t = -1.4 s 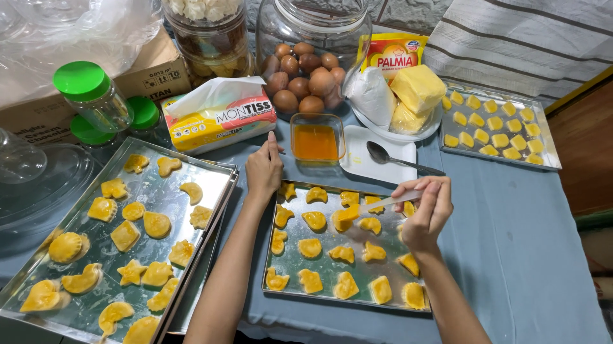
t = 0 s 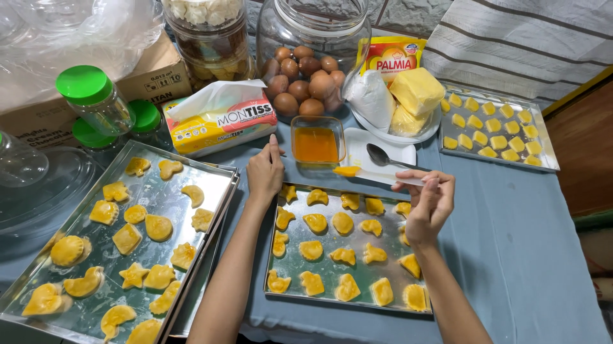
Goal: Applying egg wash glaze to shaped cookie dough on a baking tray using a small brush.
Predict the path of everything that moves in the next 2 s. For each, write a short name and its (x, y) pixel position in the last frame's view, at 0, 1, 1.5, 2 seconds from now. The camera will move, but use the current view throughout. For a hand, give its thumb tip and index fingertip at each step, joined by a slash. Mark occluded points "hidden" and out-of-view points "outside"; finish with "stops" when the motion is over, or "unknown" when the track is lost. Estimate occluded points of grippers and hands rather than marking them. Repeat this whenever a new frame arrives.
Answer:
small pastry brush with clear handle: (376, 177) (363, 165) (370, 164) (381, 198)
right hand: (439, 180)/(425, 183) (405, 184)/(388, 182) (431, 181)/(407, 179) (427, 164)/(416, 168)

